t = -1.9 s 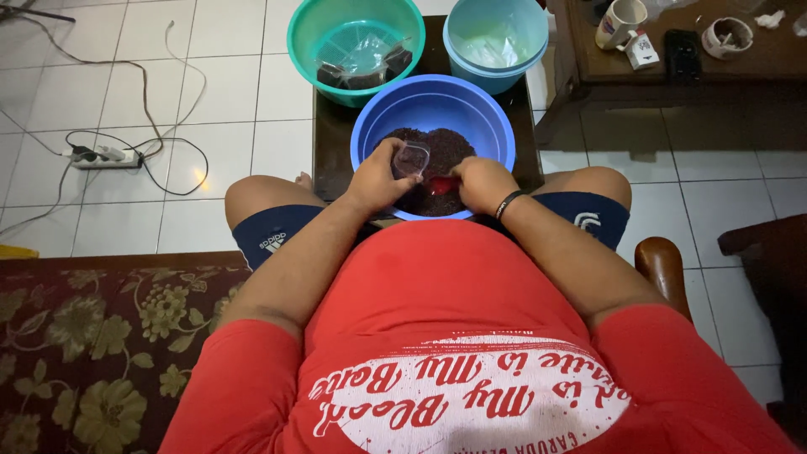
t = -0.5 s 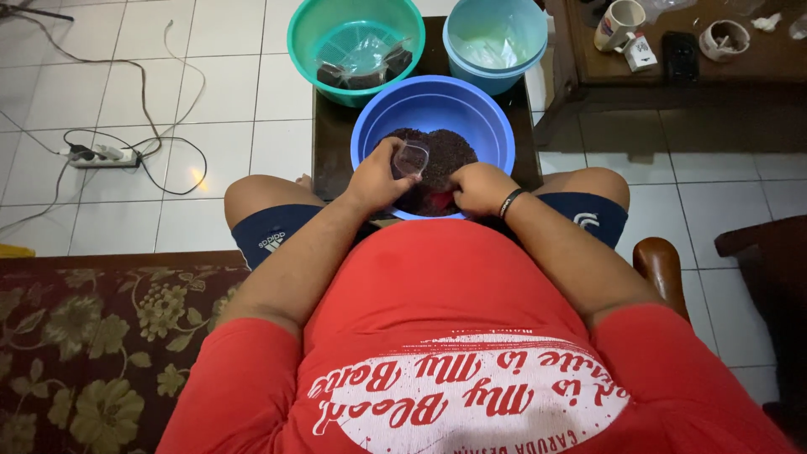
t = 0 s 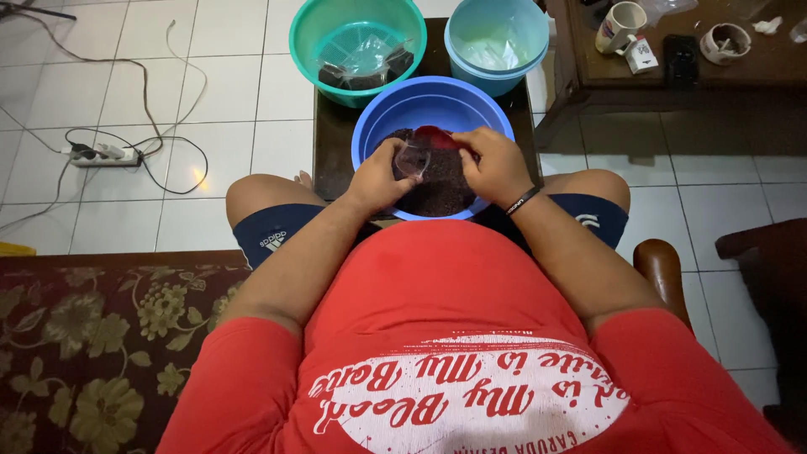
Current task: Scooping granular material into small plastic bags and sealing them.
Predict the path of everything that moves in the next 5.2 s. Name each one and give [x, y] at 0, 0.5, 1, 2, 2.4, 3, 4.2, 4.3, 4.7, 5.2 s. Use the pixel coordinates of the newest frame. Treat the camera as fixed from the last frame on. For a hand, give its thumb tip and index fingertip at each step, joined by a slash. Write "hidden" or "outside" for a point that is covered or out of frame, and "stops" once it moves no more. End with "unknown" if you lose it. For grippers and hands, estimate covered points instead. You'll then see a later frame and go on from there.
red plastic spoon: [438, 136] [440, 199] [452, 139] [449, 166] [444, 131] [440, 202] [444, 199] [447, 185] [438, 131] [443, 199]
right hand: [462, 152]/[451, 139] [457, 194]/[455, 192] [472, 146]/[466, 138] [470, 163]/[461, 162] [469, 144]/[457, 131] [452, 193]/[455, 193] [458, 191]/[457, 191] [465, 177]/[458, 176] [464, 144]/[453, 132] [458, 193]/[457, 190]

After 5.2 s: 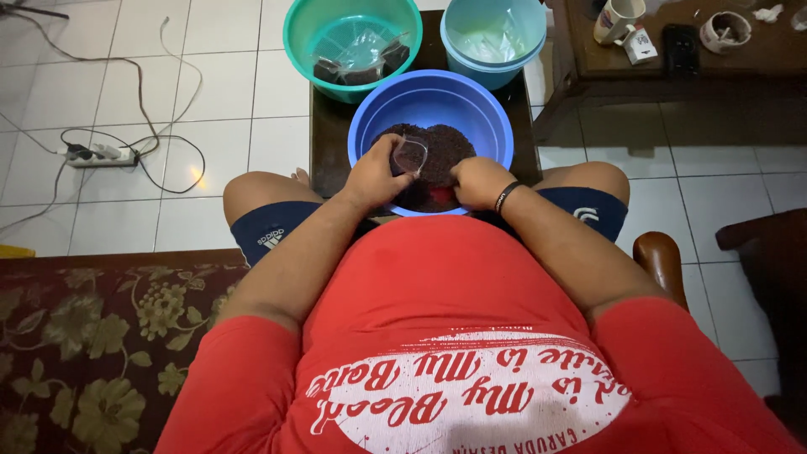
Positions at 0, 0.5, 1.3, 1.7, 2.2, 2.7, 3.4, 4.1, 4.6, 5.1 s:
red plastic spoon: [441, 194] [442, 130] [452, 155] [457, 168] stops
small clear plastic bag: [409, 155] [410, 155] [435, 144] [460, 126] [456, 124] [430, 166] stops
left hand: [417, 177]/[404, 142] [416, 175]/[404, 142] [446, 143]/[425, 132] [456, 128]/[459, 88] [441, 103]/[438, 103] [444, 143]/[432, 135] [437, 144]/[434, 147] [432, 142]/[429, 149] [431, 144]/[430, 150] [431, 142]/[424, 141]
right hand: [456, 187]/[455, 185] [467, 139]/[459, 131] [428, 186]/[438, 139] [449, 160]/[456, 122] [455, 137]/[462, 103] [437, 141]/[442, 140] [435, 145]/[437, 151] [436, 150]/[438, 154] [433, 147]/[437, 147] [433, 143]/[440, 140]

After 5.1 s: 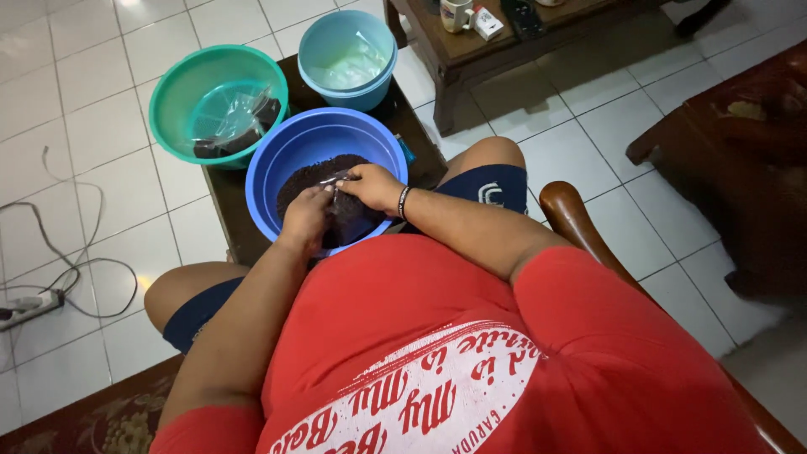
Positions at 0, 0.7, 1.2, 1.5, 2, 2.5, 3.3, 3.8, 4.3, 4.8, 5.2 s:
red plastic spoon: [337, 217] [337, 217] [337, 217] [337, 217] [337, 217] [337, 217] [341, 208] [343, 204] [338, 190] [339, 190] [346, 190]
small clear plastic bag: [344, 208] [336, 200] [333, 192] [328, 197] [326, 182] [318, 183] [338, 205] [207, 114] [182, 118] [194, 138] [193, 138]
left hand: [333, 185]/[328, 185] [313, 176]/[318, 171] [307, 178]/[320, 171] [314, 179]/[317, 181] [332, 199]/[304, 153] [345, 197]/[319, 175] [327, 191]/[323, 186] [179, 112]/[183, 107] [155, 115]/[163, 110] [171, 141]/[178, 136] [172, 139]/[168, 122]
right hand: [332, 187]/[340, 180] [339, 180]/[335, 175] [337, 173]/[334, 169] [337, 188]/[331, 178] [332, 157]/[328, 157] [329, 181]/[330, 171] [336, 186]/[334, 182] [353, 189]/[347, 186] [348, 181]/[343, 178] [345, 178]/[342, 175] [348, 122]/[343, 117]

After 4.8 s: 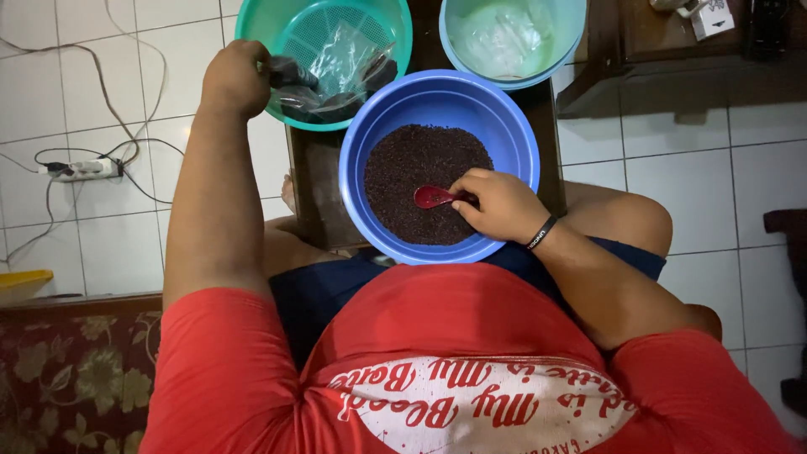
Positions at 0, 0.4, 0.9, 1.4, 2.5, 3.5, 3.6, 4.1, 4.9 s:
small clear plastic bag: hidden hidden hidden hidden [461, 179] [422, 216] [423, 216] [466, 209] [441, 249]
left hand: [259, 73]/[267, 64] [262, 80]/[260, 53] [218, 149]/[214, 142] [235, 143]/[234, 138] [432, 214]/[433, 189] [446, 254]/[436, 247] [455, 268]/[446, 252] [430, 273]/[419, 256] [432, 261]/[428, 221]
right hand: [456, 203]/[451, 194] [485, 137]/[480, 125] [502, 37]/[511, 10] [519, 32]/[526, 45] [529, 151]/[504, 166] [454, 235]/[450, 233] [470, 219]/[463, 211] [458, 218]/[455, 206] [441, 239]/[436, 242]

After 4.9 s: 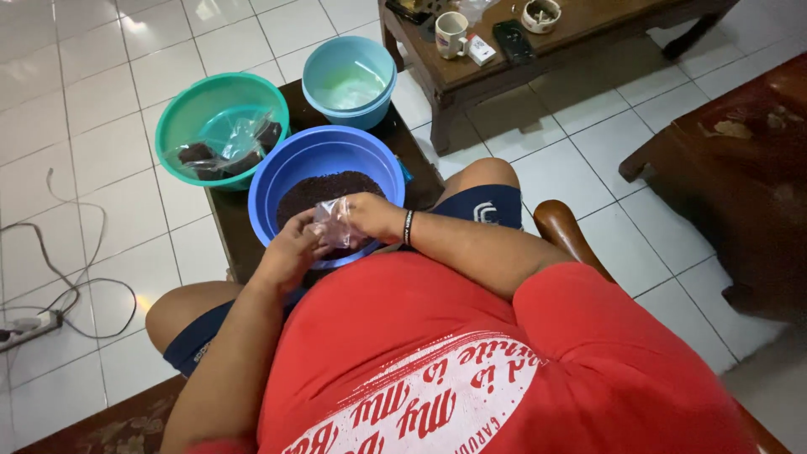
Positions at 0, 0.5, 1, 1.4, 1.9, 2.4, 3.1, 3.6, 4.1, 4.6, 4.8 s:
small clear plastic bag: [337, 223] [333, 213] [334, 210] [334, 224] [325, 225] [322, 220] [329, 228] [306, 223] [299, 227] [320, 247] [323, 257]
left hand: [326, 226]/[320, 207] [312, 223]/[301, 205] [312, 229]/[281, 200] [304, 222]/[310, 216] [293, 223]/[285, 211] [296, 219]/[284, 213] [345, 242]/[326, 196] [313, 232]/[277, 190] [333, 250]/[283, 179] [344, 274]/[327, 205] [348, 280]/[345, 221]
right hand: [334, 217]/[332, 220] [351, 198]/[346, 197] [358, 197]/[347, 191] [343, 202]/[336, 201] [334, 217]/[332, 212] [339, 206]/[335, 208] [321, 218]/[326, 215] [332, 229]/[322, 216] [325, 249]/[299, 235] [327, 256]/[334, 251] [337, 266]/[337, 269]

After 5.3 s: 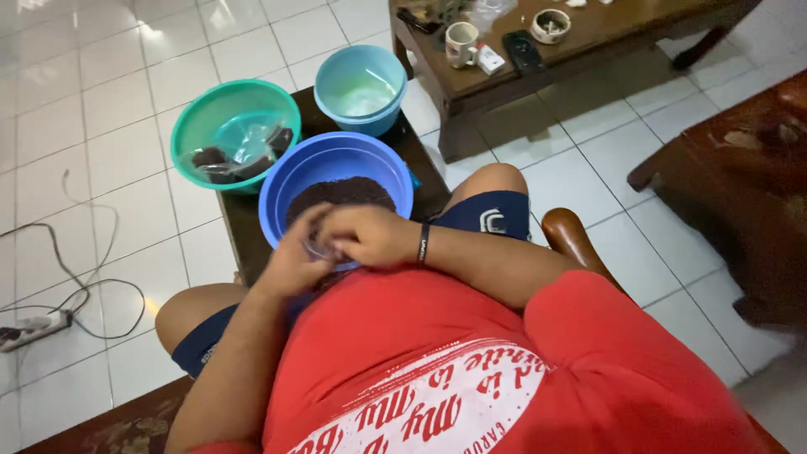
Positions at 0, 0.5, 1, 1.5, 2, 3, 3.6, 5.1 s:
red plastic spoon: [347, 228] [347, 228] [347, 228] [347, 228] [347, 228] [347, 211] [347, 212] [329, 186]
small clear plastic bag: [320, 243] [305, 208] [330, 226] [344, 242] [310, 209] [318, 220] stops
left hand: [339, 255]/[329, 202] [331, 222]/[290, 178] [335, 244]/[323, 187] [351, 263]/[353, 204] [324, 222]/[299, 184] [341, 234]/[305, 200] [346, 240]/[310, 201] [343, 233]/[309, 198]
right hand: [334, 245]/[319, 243] [354, 264]/[360, 267] [355, 243]/[324, 228] [361, 260]/[357, 264] [351, 200]/[341, 188] [365, 214]/[366, 208] [365, 212]/[352, 205] [358, 196]/[340, 182]

